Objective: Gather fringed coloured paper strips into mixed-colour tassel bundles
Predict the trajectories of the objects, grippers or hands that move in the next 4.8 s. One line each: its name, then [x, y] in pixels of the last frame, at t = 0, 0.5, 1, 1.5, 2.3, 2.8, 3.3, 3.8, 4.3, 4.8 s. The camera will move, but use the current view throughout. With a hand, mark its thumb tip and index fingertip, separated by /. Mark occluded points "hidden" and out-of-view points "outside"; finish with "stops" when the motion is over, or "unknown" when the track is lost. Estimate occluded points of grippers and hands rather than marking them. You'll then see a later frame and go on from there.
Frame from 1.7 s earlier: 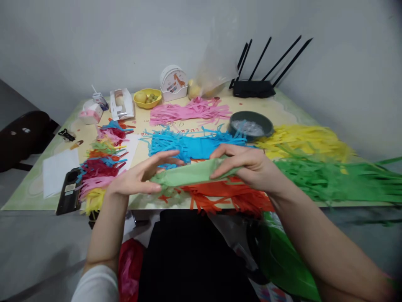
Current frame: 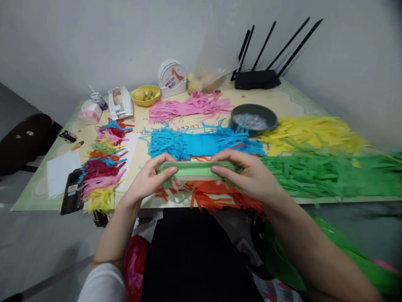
light green fringed paper strip: [193, 170] [191, 173] [193, 173] [191, 175] [195, 173] [197, 182] [197, 184] [200, 167] [176, 165] [175, 180]
left hand: [181, 170]/[177, 172] [175, 177]/[174, 184] [178, 174]/[174, 176] [176, 177]/[175, 181] [179, 178]/[184, 175] [191, 185]/[195, 183] [188, 186]/[198, 186] [196, 161]/[202, 156] [161, 152]/[164, 151] [165, 168]/[167, 166]
right hand: [211, 168]/[207, 166] [212, 173]/[209, 178] [210, 172]/[209, 173] [212, 176]/[205, 178] [209, 176]/[205, 174] [216, 185]/[203, 192] [197, 184]/[198, 195] [196, 162]/[193, 162] [245, 105]/[249, 112] [254, 108]/[254, 117]

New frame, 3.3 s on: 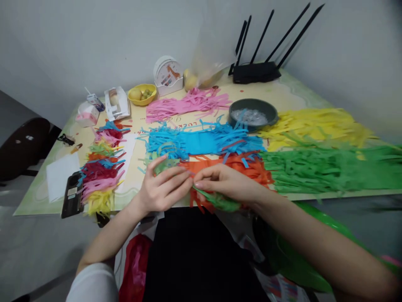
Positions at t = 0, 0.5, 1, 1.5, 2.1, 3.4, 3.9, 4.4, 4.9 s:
light green fringed paper strip: [193, 185] [195, 172] [158, 182] [160, 196] [179, 198] [179, 201] [186, 201] [186, 202] [180, 204]
small clear plastic ring: hidden hidden hidden [254, 111] [198, 169] [186, 191] [183, 188] hidden hidden
left hand: [184, 187]/[195, 187] [192, 161]/[198, 155] [155, 154]/[158, 153] [160, 169]/[163, 167] [181, 180]/[181, 177] [185, 193]/[185, 193] [183, 192]/[183, 191] [181, 191]/[182, 192] [174, 195]/[178, 197]
right hand: [193, 185]/[195, 196] [192, 162]/[189, 162] [243, 100]/[248, 107] [253, 102]/[254, 112] [207, 168]/[209, 167] [184, 199]/[187, 190] [185, 189]/[184, 188] [182, 191]/[182, 186] [174, 188]/[176, 191]

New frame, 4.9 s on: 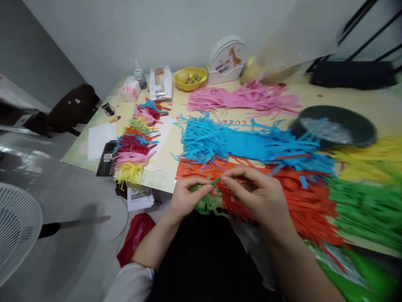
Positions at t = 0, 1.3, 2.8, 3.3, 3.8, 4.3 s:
light green fringed paper strip: [207, 196] [127, 160] stops
left hand: [216, 186]/[216, 190] [211, 209]/[224, 207] [329, 294]/[329, 290] [331, 291]/[329, 284] [305, 270]/[300, 260] [283, 259]/[284, 255]
right hand: [219, 178]/[220, 182] outside [308, 248]/[297, 242] [290, 240]/[286, 235] [279, 238]/[273, 233] [266, 225]/[261, 222]

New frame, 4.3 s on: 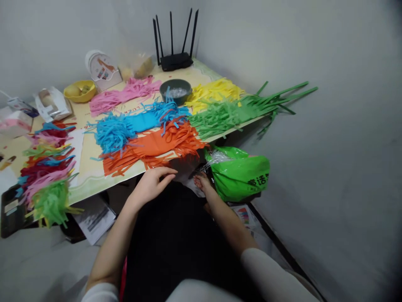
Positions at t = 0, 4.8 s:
right hand: [195, 172]/[194, 172] [247, 166]/[246, 167]

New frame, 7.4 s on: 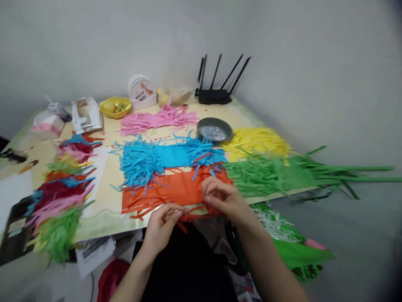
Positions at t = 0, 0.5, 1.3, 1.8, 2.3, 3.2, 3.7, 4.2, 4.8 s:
light green fringed paper strip: [61, 234] [61, 234] [61, 234] [61, 234] [61, 234] [61, 234] [57, 234] [59, 237] [150, 252]
bunch of mixed-colour paper tassels: [61, 199] [61, 199] [61, 199] [61, 199] [61, 202] [62, 198] [59, 204] [55, 207] [151, 229]
thin white ribbon: hidden [160, 221] [157, 218] [153, 240] [154, 245] [145, 244] [147, 243] [152, 236] [160, 204]
left hand: [184, 212]/[183, 214] [158, 222]/[158, 233] [154, 214]/[159, 221] [155, 237]/[156, 246] [83, 218]/[86, 197] [81, 193]/[88, 182] [60, 190]/[62, 183] [60, 202]/[58, 192] [155, 204]/[154, 199]
right hand: [204, 190]/[206, 193] [164, 219]/[166, 224] [165, 224]/[162, 229] [153, 229]/[149, 234] [160, 222]/[162, 232] [148, 226]/[152, 240] [149, 223]/[152, 237] [155, 207]/[153, 208] [159, 193]/[159, 192]

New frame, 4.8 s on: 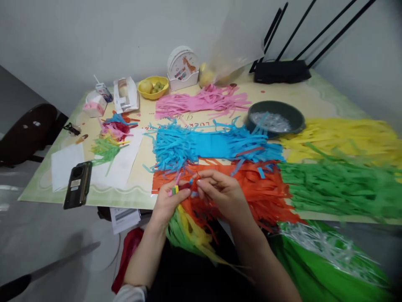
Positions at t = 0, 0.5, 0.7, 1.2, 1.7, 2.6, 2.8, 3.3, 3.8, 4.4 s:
bunch of mixed-colour paper tassels: [185, 214] [179, 198] [187, 217] [185, 212] [178, 197] [175, 179] [177, 178] [180, 181] [180, 185] [180, 189]
thin white ribbon: [197, 191] [196, 194] [196, 195] [199, 190] [199, 186] [199, 179] [201, 177] [202, 186] [199, 190] [196, 190]
left hand: [191, 190]/[188, 185] [186, 194]/[190, 190] [195, 196]/[193, 194] [191, 193]/[184, 190] [187, 200]/[197, 195] [189, 168]/[194, 167] [189, 166]/[192, 164] [183, 165]/[186, 162] [187, 173]/[190, 171] [186, 181]/[194, 179]
right hand: [198, 180]/[196, 179] [201, 194]/[198, 186] [203, 192]/[199, 192] [197, 197]/[200, 193] [204, 188]/[198, 189] [214, 152]/[211, 151] [200, 164]/[202, 168] [197, 174]/[203, 182] [193, 178]/[200, 183] [196, 175]/[197, 174]

